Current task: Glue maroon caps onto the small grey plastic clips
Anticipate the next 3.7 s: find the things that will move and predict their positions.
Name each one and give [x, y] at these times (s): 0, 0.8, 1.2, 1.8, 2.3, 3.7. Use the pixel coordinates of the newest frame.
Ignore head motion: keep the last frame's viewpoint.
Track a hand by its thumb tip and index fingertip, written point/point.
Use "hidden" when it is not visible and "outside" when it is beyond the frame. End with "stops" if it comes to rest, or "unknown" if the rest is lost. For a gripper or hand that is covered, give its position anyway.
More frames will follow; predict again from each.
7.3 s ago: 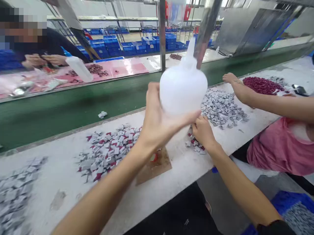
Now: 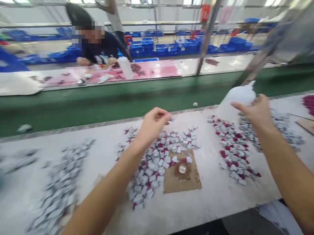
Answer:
grey clip with maroon cap: [171, 118] [177, 216] [206, 185] [198, 182] [184, 183] [188, 196]
small grey plastic clip: hidden hidden [60, 226] [92, 208] [137, 190] [183, 192]
left hand: [169, 115]/[166, 118] [172, 205]/[170, 195] [64, 224]/[64, 215] [91, 209]/[89, 201] [140, 191]/[136, 183] [191, 180]/[192, 177]

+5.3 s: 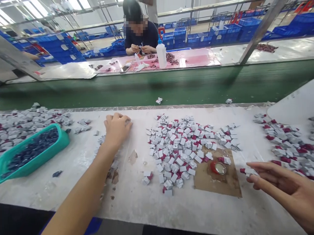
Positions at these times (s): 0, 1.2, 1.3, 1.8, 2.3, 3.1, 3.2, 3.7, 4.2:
grey clip with maroon cap: hidden [255, 173] [256, 175] [257, 179] [188, 111] [169, 103] stops
grey clip with maroon cap: [229, 101] [229, 101] [229, 101] [229, 101] [229, 101] [257, 172] [257, 174] [253, 179] [247, 176]
small grey plastic clip: hidden [250, 172] [254, 175] [255, 177] [186, 111] [168, 104] stops
small grey plastic clip: hidden hidden hidden hidden hidden hidden hidden [146, 130] [209, 169]
left hand: [131, 122]/[132, 123] [237, 169]/[231, 163] [238, 170]/[233, 165] [238, 175]/[236, 170] [184, 113]/[183, 111] [134, 126]/[137, 121] [131, 127]/[133, 123] [139, 124]/[139, 124] [176, 159]/[175, 155]

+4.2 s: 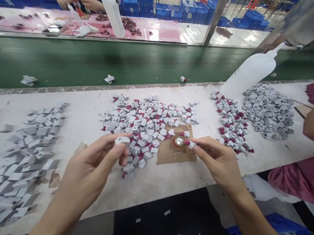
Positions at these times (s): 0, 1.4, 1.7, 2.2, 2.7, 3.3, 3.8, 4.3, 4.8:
grey clip with maroon cap: [190, 144] [185, 143] [127, 90] [129, 76] [103, 76] stops
grey clip with maroon cap: [183, 80] [183, 80] [183, 80] [151, 81] [168, 109] [191, 146] [185, 144] [191, 141] [188, 144]
small grey plastic clip: [123, 141] [177, 142] [129, 93] [130, 78] [101, 77] stops
small grey plastic clip: hidden hidden hidden hidden hidden [46, 121] [82, 133] [152, 143] [181, 142]
left hand: [126, 143]/[129, 139] [188, 146]/[185, 140] [143, 99]/[141, 99] [140, 80]/[135, 79] [63, 120]/[58, 120] [79, 118]/[75, 122] [82, 134]/[84, 130] [161, 146]/[160, 141] [187, 146]/[187, 141]
right hand: [193, 146]/[189, 141] [184, 147]/[183, 142] [160, 93]/[156, 86] [157, 88]/[154, 84] unknown

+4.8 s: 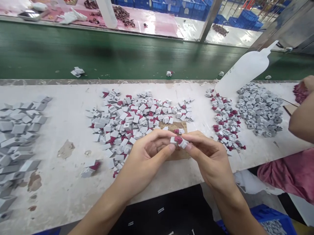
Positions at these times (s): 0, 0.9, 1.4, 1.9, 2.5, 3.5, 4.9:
grey clip with maroon cap: [181, 142] [140, 96] [115, 68] [85, 66] stops
grey clip with maroon cap: [169, 74] [169, 74] [150, 75] [192, 139] [195, 144] [183, 139] [133, 68]
grey clip with maroon cap: [221, 74] [221, 74] [221, 74] [221, 74] [221, 74] [221, 74] [155, 72]
small grey plastic clip: [174, 140] [136, 94] [111, 68] [82, 67] stops
small grey plastic clip: hidden hidden hidden hidden [25, 121] [121, 138] [130, 67]
left hand: [180, 144]/[180, 139] [148, 99]/[149, 96] [124, 60]/[126, 79] [33, 117]/[33, 125] [50, 119]/[40, 124] [143, 140]/[138, 133] [137, 64]/[134, 80]
right hand: [184, 144]/[181, 137] [157, 100]/[153, 92] [154, 81]/[150, 76] [193, 141]/[193, 136] [199, 146]/[196, 142] [186, 142]/[186, 132] [157, 74]/[150, 69]

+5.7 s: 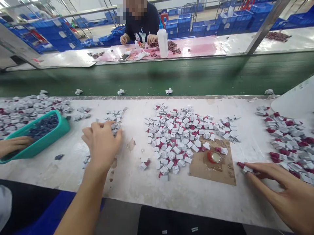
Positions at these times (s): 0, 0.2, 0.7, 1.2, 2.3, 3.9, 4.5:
grey clip with maroon cap: [244, 167] [243, 166] [234, 163] [241, 163] [260, 169] [177, 94] [177, 94]
grey clip with maroon cap: [269, 92] [269, 92] [269, 92] [269, 92] [269, 92] [247, 169] [244, 168]
small grey plastic clip: hidden hidden [135, 135] hidden [253, 166] [175, 94] [175, 94]
small grey plastic clip: hidden hidden hidden hidden hidden [112, 154] [170, 152]
left hand: [120, 125]/[115, 125] [121, 124]/[118, 126] [139, 136]/[135, 135] unknown
right hand: [249, 173]/[246, 168] [246, 172]/[243, 166] [233, 165]/[227, 160] [234, 163]/[232, 158] [233, 167]/[234, 162] [251, 174]/[248, 169] [235, 166]/[232, 161]

